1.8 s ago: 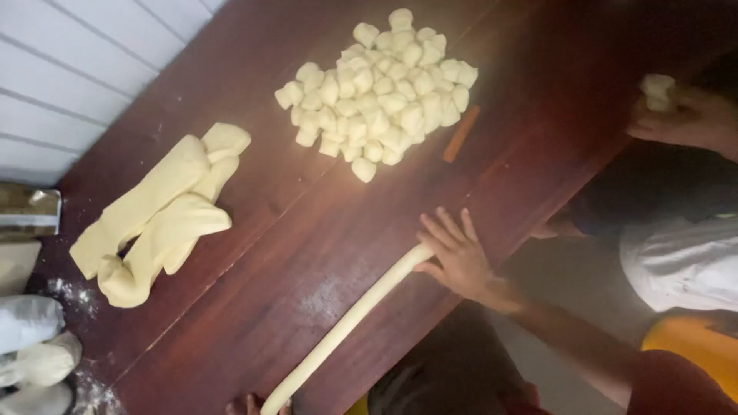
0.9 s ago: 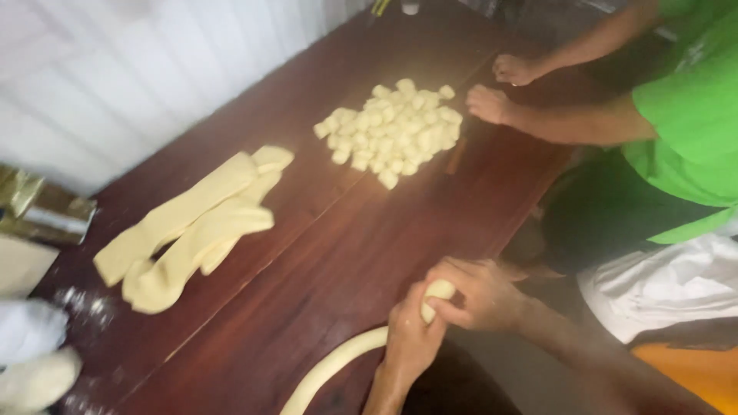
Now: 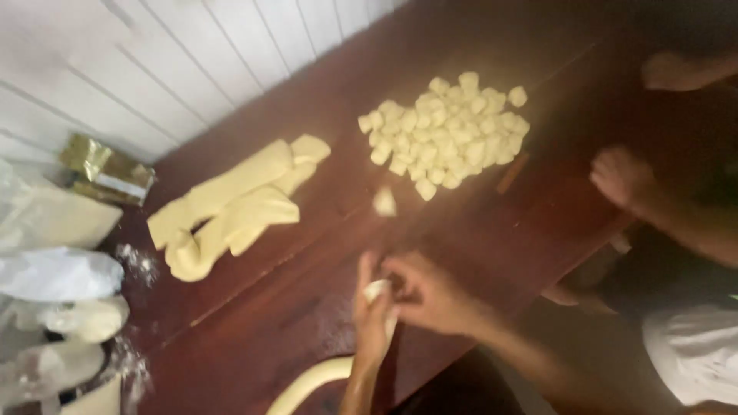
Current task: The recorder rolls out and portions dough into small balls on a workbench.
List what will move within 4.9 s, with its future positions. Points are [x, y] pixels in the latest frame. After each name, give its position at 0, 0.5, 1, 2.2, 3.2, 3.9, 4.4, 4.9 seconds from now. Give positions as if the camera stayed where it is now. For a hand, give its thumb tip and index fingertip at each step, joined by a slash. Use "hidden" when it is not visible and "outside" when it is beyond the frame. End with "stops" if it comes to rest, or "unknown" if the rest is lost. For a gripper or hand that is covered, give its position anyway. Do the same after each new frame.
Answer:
rolled dough rope: [337, 368] [322, 396] [334, 383] [330, 370] [317, 372] [333, 371] [329, 334] [344, 354]
small dough ball: [384, 203] [327, 175] stops
left hand: [385, 288]/[369, 256] [392, 362]/[392, 345] [352, 296]/[347, 271] [357, 297]/[350, 267] [334, 306]/[330, 285] [371, 346]/[370, 337] [341, 281]/[336, 255] [363, 345]/[361, 341]
right hand: [395, 302]/[394, 263] [374, 348]/[382, 340] [380, 292]/[384, 258] [360, 318]/[359, 286] [361, 288]/[362, 252] [353, 317]/[360, 314] [346, 300]/[341, 267] [344, 328]/[353, 323]

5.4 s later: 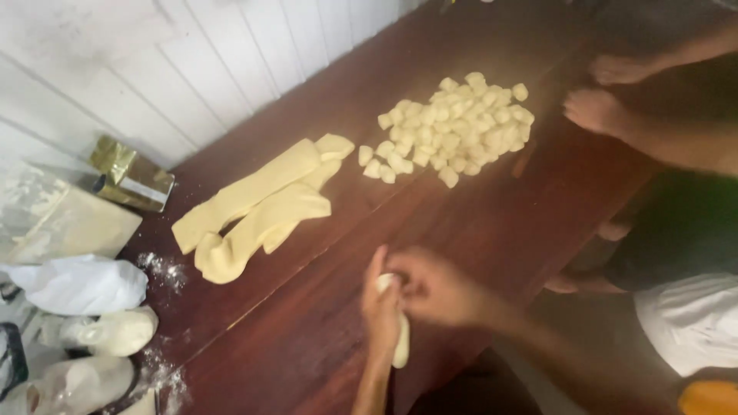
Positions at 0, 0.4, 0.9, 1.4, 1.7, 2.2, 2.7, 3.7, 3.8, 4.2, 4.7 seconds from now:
rolled dough rope: [398, 320] [437, 275] [378, 328] [419, 284] [409, 286] [358, 352] [429, 286] [423, 292] [419, 282] [426, 338] [408, 301]
left hand: [394, 280]/[379, 253] [450, 284]/[446, 270] [381, 313]/[381, 306] [416, 300]/[405, 272] [406, 279]/[398, 278] [356, 327]/[349, 300] [442, 290]/[435, 275] [427, 304]/[417, 271] [431, 296]/[426, 272] [443, 340]/[441, 335] [406, 286]/[396, 256]
right hand: [404, 291]/[399, 259] [429, 276]/[433, 262] [406, 294]/[414, 271] [419, 282]/[417, 267] [401, 279]/[408, 271] [396, 287]/[398, 253] [421, 285]/[428, 273] [418, 286]/[415, 268] [414, 283]/[416, 268] [408, 291]/[415, 283] [407, 305]/[398, 275]

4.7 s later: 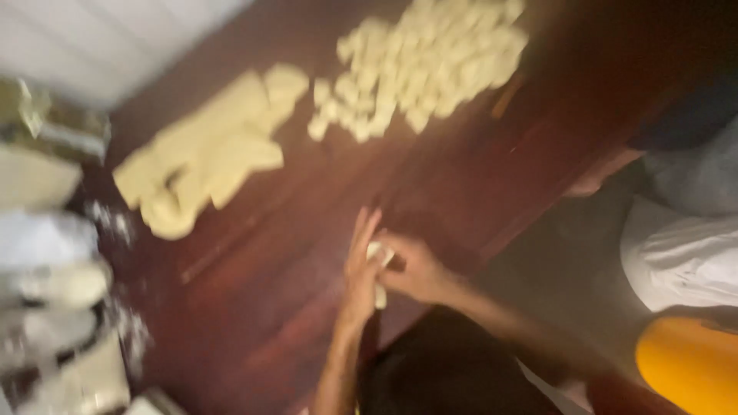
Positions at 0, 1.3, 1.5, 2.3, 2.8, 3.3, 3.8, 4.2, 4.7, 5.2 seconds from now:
rolled dough rope: [379, 271] [384, 251] [394, 236] [328, 313] [367, 267] [334, 246] hidden hidden hidden hidden
flat dough strip: [213, 173] [213, 173] [213, 173] [213, 173] [213, 173] [213, 173] [231, 185] [251, 172] [227, 228] [243, 219]
left hand: [378, 256]/[369, 221] [366, 243]/[373, 212] [408, 257]/[392, 219] [324, 327]/[336, 279] [321, 289]/[353, 247] [288, 283]/[287, 259] [173, 216]/[164, 221] [193, 233]/[169, 219] [243, 333]/[218, 318] [270, 285]/[255, 293]
right hand: [378, 276]/[370, 243] [380, 268]/[373, 233] [389, 248]/[384, 221] [417, 268]/[419, 267] [419, 172]/[436, 166] [337, 247]/[331, 233] [346, 154]/[358, 149] [297, 156]/[308, 152] [384, 160]/[380, 155] [301, 174]/[313, 160]

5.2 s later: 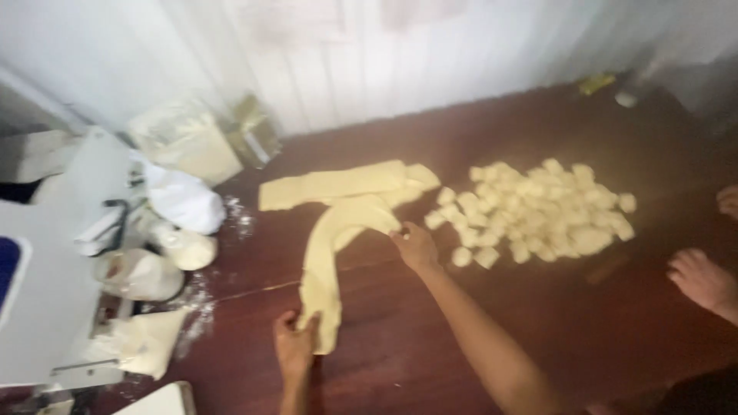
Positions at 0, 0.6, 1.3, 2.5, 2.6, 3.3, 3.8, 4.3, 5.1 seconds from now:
flat dough strip: [322, 248] [328, 246] [328, 263] [331, 258] [336, 256] [327, 265] [302, 293] [436, 301] [442, 319]
left hand: [318, 313]/[298, 315] [327, 298]/[321, 307] [370, 225]/[387, 211] [317, 279]/[314, 274] [321, 274]/[319, 269] [338, 225]/[334, 216] [252, 298]/[246, 298] [396, 301]/[391, 267] [339, 336]/[326, 323]
right hand: [391, 232]/[402, 227] [363, 255]/[363, 251] [400, 239]/[397, 226] [376, 240]/[372, 227] [372, 240]/[371, 226] [355, 232]/[349, 224] [356, 241]/[353, 221] [466, 333]/[447, 324] [523, 370]/[526, 367]

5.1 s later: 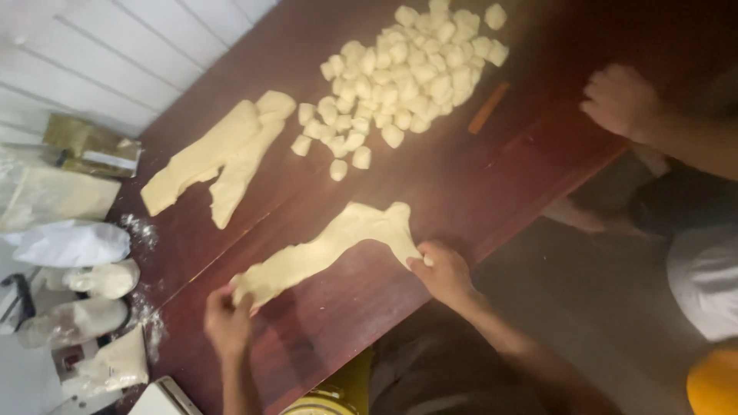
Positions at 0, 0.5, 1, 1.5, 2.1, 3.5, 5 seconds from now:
flat dough strip: [323, 248] [304, 323] [269, 331] [301, 327] [299, 315] stops
small dough ball: hidden hidden hidden [419, 197] [384, 250] [407, 219] outside
small dough scrap: hidden hidden hidden hidden hidden [190, 353] outside
left hand: [247, 295]/[232, 289] [216, 353]/[208, 344] [361, 294]/[363, 282] [362, 267]/[364, 252] [301, 281]/[309, 268] [195, 355]/[209, 354] outside
right hand: [411, 263]/[419, 256] [383, 255]/[385, 248] [364, 277]/[370, 272] [426, 180]/[415, 187] [393, 217]/[387, 240] [399, 215]/[394, 214] outside/[185, 414]

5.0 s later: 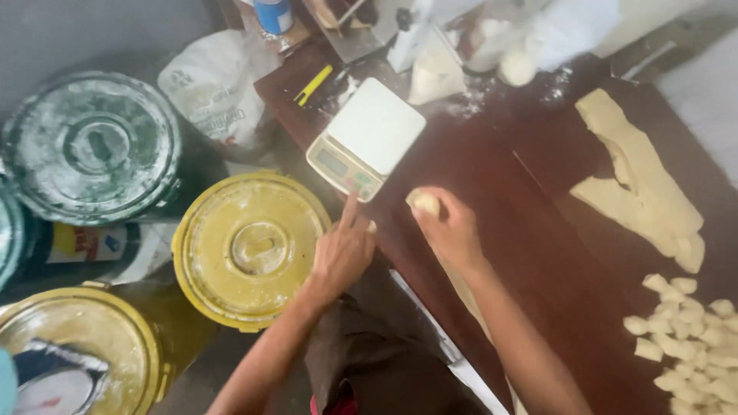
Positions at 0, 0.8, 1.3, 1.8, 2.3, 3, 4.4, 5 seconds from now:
small dough ball: [426, 204] [412, 170] [407, 153] [411, 153] [408, 151] [450, 205] [604, 401] hidden
small dough scrap: [371, 227] [368, 246] [315, 259] [307, 269] [329, 252] [369, 223] hidden hidden
left hand: [370, 235]/[363, 222] [362, 252]/[360, 249] [314, 261]/[313, 265] [309, 267]/[311, 272] [293, 270]/[287, 279] [370, 222]/[370, 213] [435, 227]/[432, 226] [454, 202]/[449, 198]
right hand: [417, 213]/[419, 195] [406, 177]/[410, 158] [410, 166]/[410, 141] [406, 167]/[419, 141] [410, 172]/[427, 134] [452, 203]/[455, 194] [626, 411]/[616, 406] [524, 392]/[544, 394]

